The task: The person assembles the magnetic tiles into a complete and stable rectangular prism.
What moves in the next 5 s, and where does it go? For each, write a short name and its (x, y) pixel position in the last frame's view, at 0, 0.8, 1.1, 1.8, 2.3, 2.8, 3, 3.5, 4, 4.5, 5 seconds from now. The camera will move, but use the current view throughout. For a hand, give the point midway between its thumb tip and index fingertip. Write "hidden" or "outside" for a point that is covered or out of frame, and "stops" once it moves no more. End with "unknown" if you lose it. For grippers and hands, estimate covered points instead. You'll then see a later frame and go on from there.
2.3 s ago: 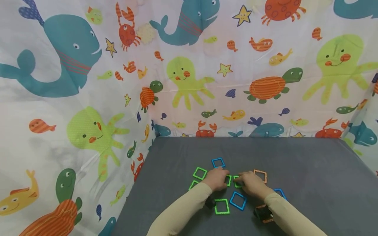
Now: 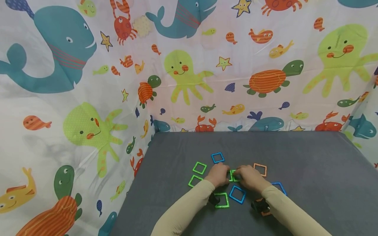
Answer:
left hand: (230, 175) (230, 175) (229, 175) (223, 169) (210, 166) (207, 170) (207, 170) (207, 170) (207, 170) (207, 168) (206, 166)

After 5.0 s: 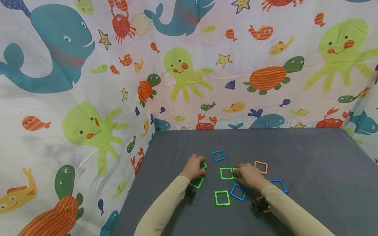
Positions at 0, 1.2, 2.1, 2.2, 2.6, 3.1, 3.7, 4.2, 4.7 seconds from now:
green square magnetic tile: (202, 165) (215, 169) (217, 170) stops
left hand: (207, 164) (219, 168) (221, 169) (221, 169) (221, 168) (220, 168) (222, 167) (221, 164) (222, 164)

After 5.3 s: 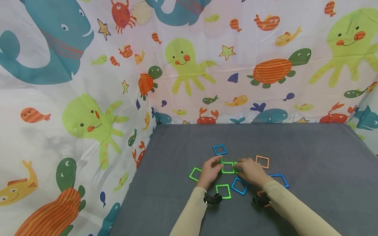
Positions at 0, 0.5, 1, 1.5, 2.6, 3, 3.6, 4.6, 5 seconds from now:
blue square magnetic tile: (220, 150) (220, 150) (220, 150) (219, 150) (226, 152) (228, 154) (228, 153) (227, 153) (227, 156)
right hand: (236, 170) (235, 169) (228, 153) (222, 150) (225, 154) (226, 156) (228, 151) stops

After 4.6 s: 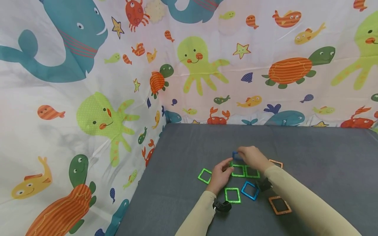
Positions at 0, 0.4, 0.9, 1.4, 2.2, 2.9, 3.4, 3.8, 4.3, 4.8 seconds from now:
right hand: (238, 153) (237, 155) (237, 157) (236, 157) (236, 156) (241, 153) (263, 154) (271, 164) (271, 168) (272, 167)

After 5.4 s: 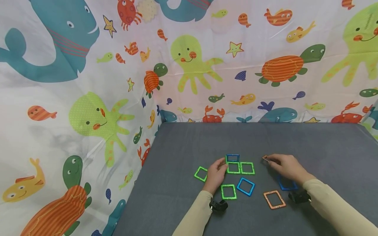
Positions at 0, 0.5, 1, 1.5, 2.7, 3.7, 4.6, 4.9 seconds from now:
orange square magnetic tile: (269, 162) (270, 158) (269, 159) (260, 157) (237, 157) (233, 161) stops
left hand: (227, 160) (228, 161) (229, 164) stops
right hand: (268, 160) (269, 157) (268, 159) (260, 159) (239, 163) (235, 166) (235, 166) (236, 158)

